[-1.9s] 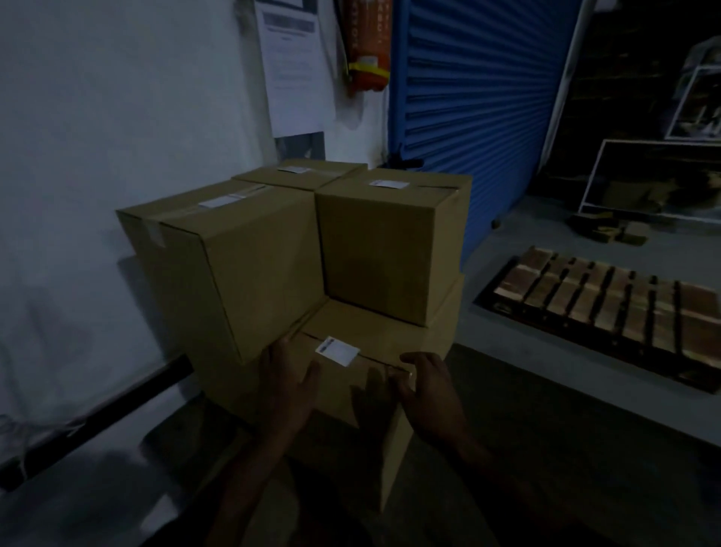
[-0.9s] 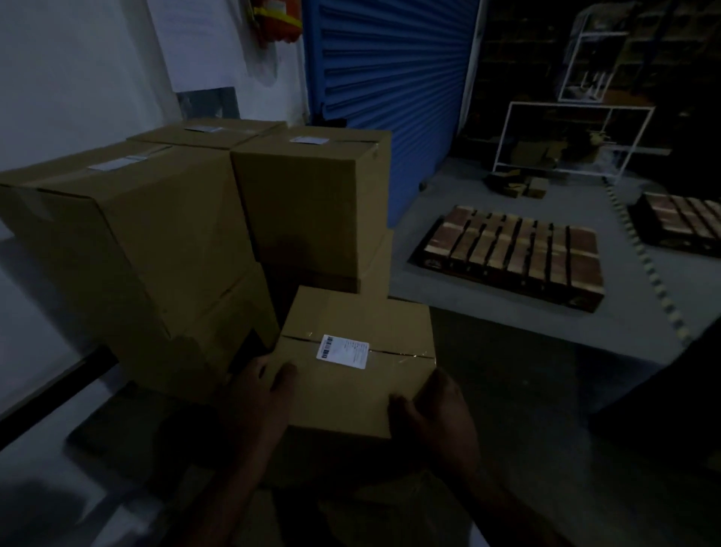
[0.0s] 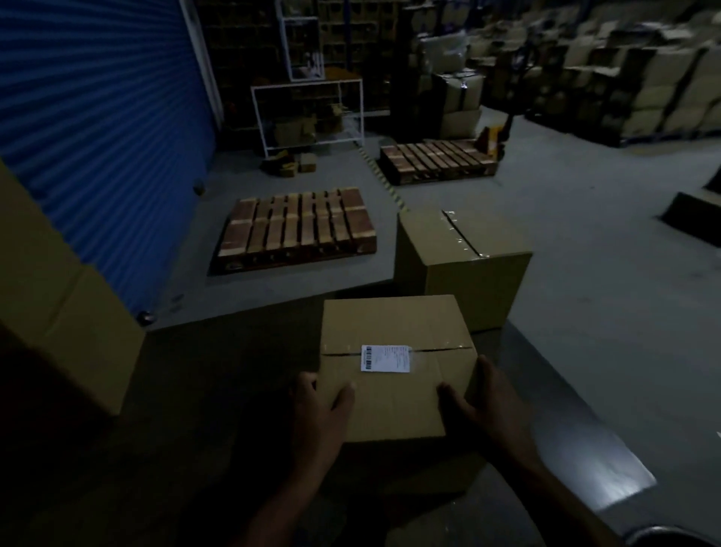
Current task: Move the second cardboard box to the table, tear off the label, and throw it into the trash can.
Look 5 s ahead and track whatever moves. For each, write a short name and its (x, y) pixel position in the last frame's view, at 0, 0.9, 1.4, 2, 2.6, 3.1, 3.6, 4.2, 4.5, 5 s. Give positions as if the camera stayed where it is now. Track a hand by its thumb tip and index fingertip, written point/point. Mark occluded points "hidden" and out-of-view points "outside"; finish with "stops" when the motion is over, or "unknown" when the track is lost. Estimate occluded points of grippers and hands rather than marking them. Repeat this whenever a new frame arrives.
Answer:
white barcode label: (385, 359) (371, 348) (371, 348) (371, 348) (371, 348) (371, 348) (371, 348) (371, 348) (371, 348) (372, 361)
left hand: (353, 380)/(325, 376) (387, 341)/(358, 310) (386, 342)/(359, 310) (378, 347)/(357, 308) (377, 347)/(358, 309) (378, 349)/(358, 309) (377, 346)/(357, 310) (378, 346)/(358, 311) (385, 341)/(357, 320) (370, 346)/(326, 297)
right hand: (438, 377)/(473, 347) (409, 355)/(411, 338) (403, 353)/(409, 340) (391, 352)/(388, 337) (374, 343)/(377, 334) (390, 345)/(395, 336) (402, 345)/(410, 338) (405, 347)/(415, 343) (422, 378)/(431, 359) (428, 376)/(422, 354)

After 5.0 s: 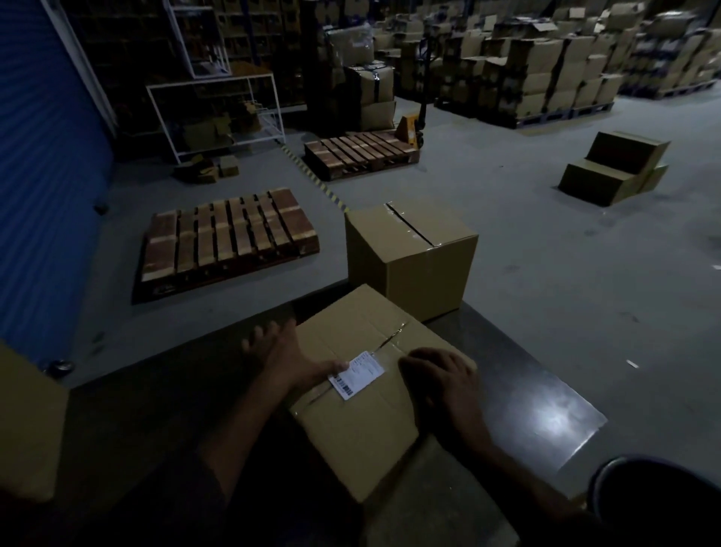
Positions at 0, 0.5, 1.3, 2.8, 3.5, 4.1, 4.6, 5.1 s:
white barcode label: (356, 374) (369, 389) stops
left hand: (348, 356)/(289, 313) (368, 380)/(299, 327) (368, 376)/(320, 334) stops
right hand: (412, 376)/(402, 354) (385, 361)/(381, 350) (377, 368)/(370, 359) (389, 366)/(387, 361) (386, 370)/(384, 362) (379, 371)/(375, 358) (375, 371)/(371, 360) (379, 368)/(369, 356)

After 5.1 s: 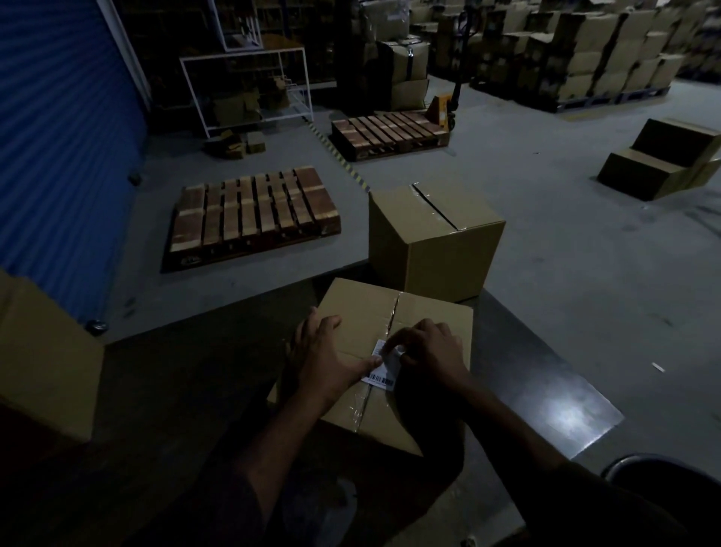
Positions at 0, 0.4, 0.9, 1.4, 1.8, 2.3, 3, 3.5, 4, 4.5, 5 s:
taped brown cardboard box: (381, 377) (380, 379) (389, 393) (396, 400) (396, 400) (396, 400) (379, 405) stops
white barcode label: (383, 365) (383, 365) (404, 374) (403, 376) (403, 376) (403, 376) (399, 374) stops
left hand: (380, 353)/(339, 312) (380, 352)/(333, 310) (360, 395)/(309, 355) (396, 356)/(347, 318) (396, 358)/(349, 321) (395, 358)/(350, 325) (359, 359)/(295, 329) (388, 360)/(329, 312) stops
right hand: (394, 346)/(385, 334) (403, 348)/(404, 335) (426, 356)/(420, 329) (406, 362)/(406, 341) (400, 358)/(401, 345) (417, 354)/(419, 351) (444, 348)/(436, 330) (403, 356)/(397, 344) (396, 355)/(390, 344) (394, 355)/(390, 346) (403, 356)/(403, 348)

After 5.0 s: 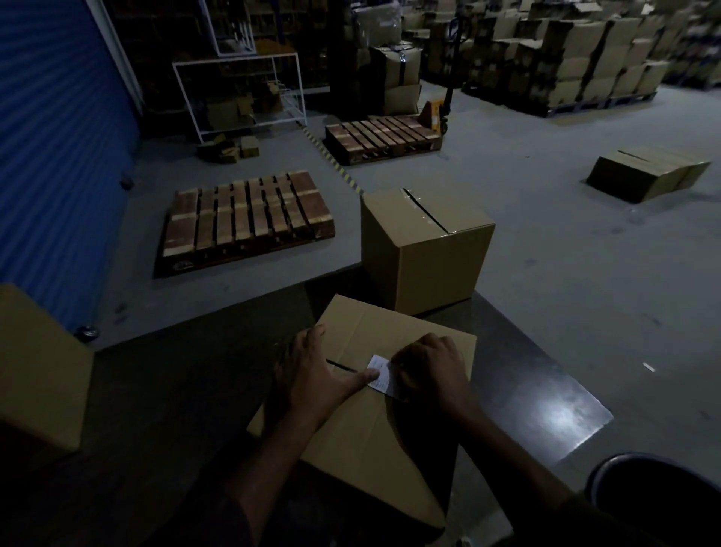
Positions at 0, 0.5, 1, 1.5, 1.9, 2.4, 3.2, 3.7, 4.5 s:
left hand: (379, 363)/(321, 319) (370, 355)/(314, 321) (380, 369)/(321, 319) (391, 371)/(344, 329) (385, 363)/(345, 331) (351, 355)/(343, 335) (350, 354)/(343, 334) (350, 355)/(344, 337) (344, 354)/(344, 336)
right hand: (394, 359)/(394, 351) (420, 392)/(426, 375) (403, 361)/(409, 351) (405, 352)/(410, 345) (409, 348)/(413, 347) (408, 343)/(412, 338) (412, 344)/(416, 344) (402, 341)/(415, 346) (396, 359)/(397, 348)

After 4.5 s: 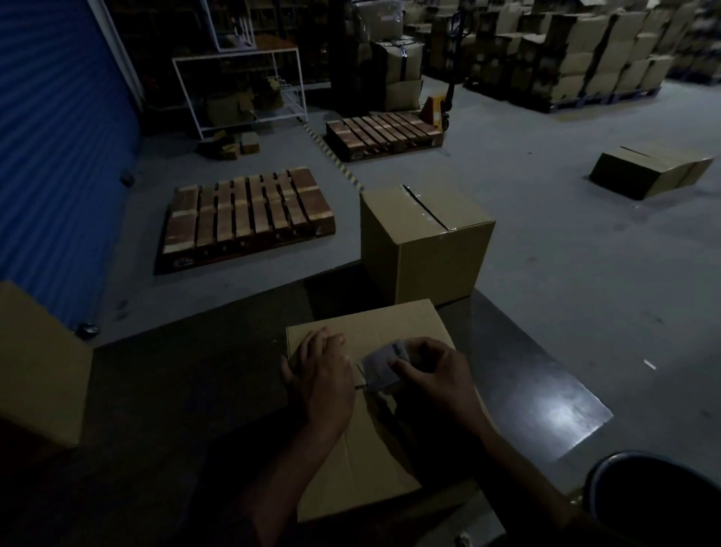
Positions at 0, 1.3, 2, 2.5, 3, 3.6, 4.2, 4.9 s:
taped brown cardboard box: (377, 411) (377, 411) (377, 411) (377, 411) (377, 411) (377, 411) (383, 411) (318, 292)
white barcode label: (384, 365) (591, 464) outside outside hidden hidden hidden hidden
left hand: (342, 351)/(342, 334) (593, 477)/(590, 418) (657, 525)/(644, 486) (668, 461)/(643, 416) (437, 379)/(421, 343) (360, 399)/(360, 372) (328, 397)/(310, 364) (266, 276)/(241, 262)
right hand: (393, 357)/(394, 346) (606, 479)/(606, 466) outside (665, 487)/(657, 472) (451, 387)/(444, 366) (403, 389)/(409, 357) (435, 384)/(465, 352) (373, 271)/(388, 233)

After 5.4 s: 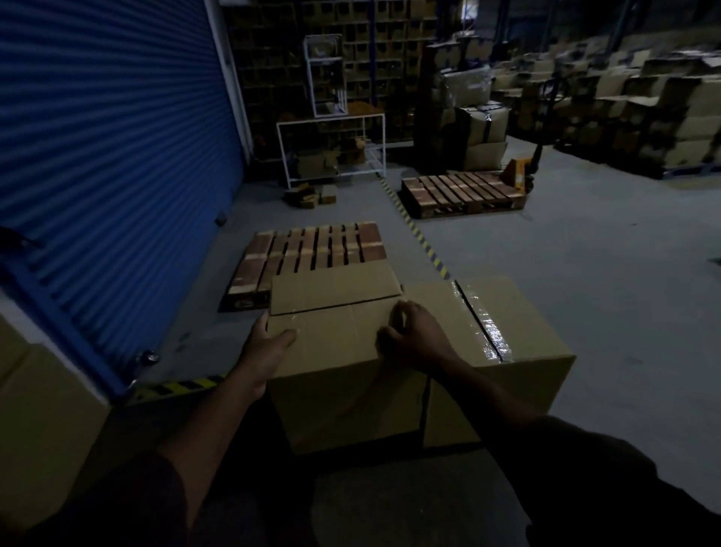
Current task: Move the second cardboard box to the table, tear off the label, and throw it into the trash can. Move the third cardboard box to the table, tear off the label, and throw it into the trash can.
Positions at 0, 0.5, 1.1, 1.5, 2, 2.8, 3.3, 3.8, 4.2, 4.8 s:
taped brown cardboard box: (344, 355) (350, 372) (353, 354) stops
taped brown cardboard box: hidden hidden outside outside outside outside outside outside (56, 425) outside
left hand: (297, 321)/(272, 304) (309, 349)/(285, 327) (273, 376)/(247, 348) (74, 480)/(28, 456) outside outside outside outside outside outside
right hand: (382, 325)/(395, 316) (384, 352)/(397, 325) (294, 369)/(303, 336) (78, 483)/(99, 434) outside outside outside outside outside/(41, 412) outside

